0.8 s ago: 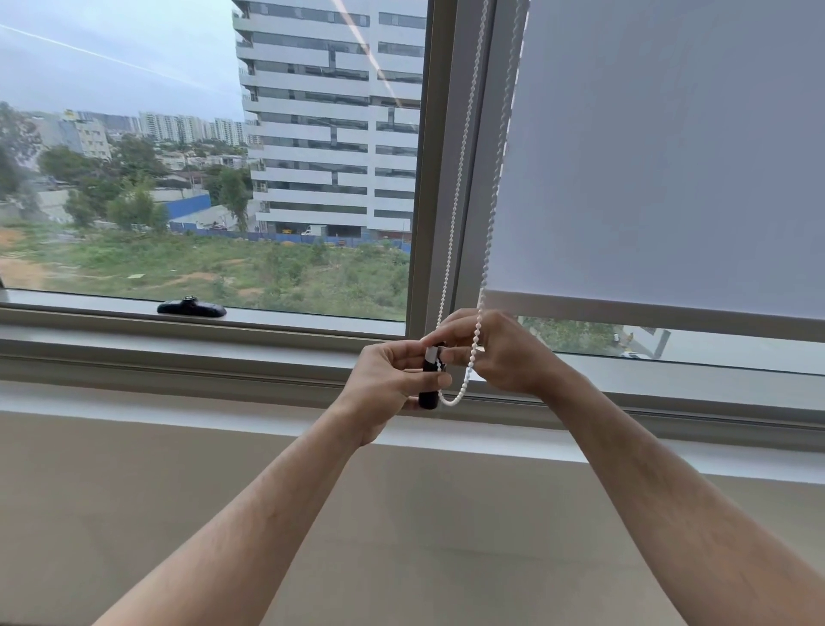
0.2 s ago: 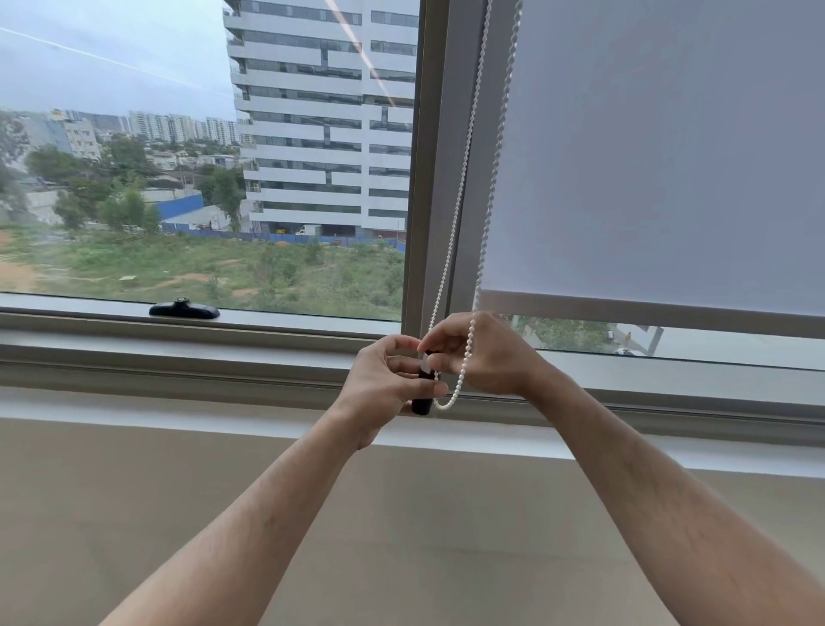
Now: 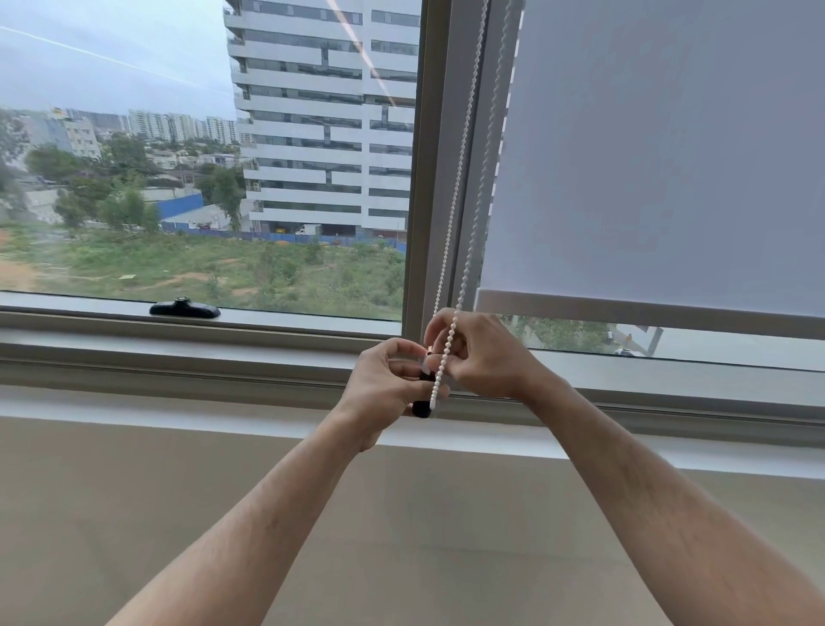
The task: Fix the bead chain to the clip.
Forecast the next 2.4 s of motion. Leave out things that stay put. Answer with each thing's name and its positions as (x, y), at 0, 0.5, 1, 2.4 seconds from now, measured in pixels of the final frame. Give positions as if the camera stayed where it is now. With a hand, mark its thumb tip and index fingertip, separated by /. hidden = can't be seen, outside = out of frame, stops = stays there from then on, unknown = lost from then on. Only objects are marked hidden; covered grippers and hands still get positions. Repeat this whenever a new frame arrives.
black and silver clip: (423, 390) (425, 393) (426, 391) (428, 449)
white bead chain: (463, 226) (439, 229) (464, 232) (453, 244)
left hand: (448, 397)/(429, 362) (444, 392)/(423, 363) (447, 396)/(422, 364) (426, 401)/(430, 412)
right hand: (431, 362)/(430, 347) (424, 355)/(430, 344) (427, 416)/(432, 389) (422, 470)/(421, 447)

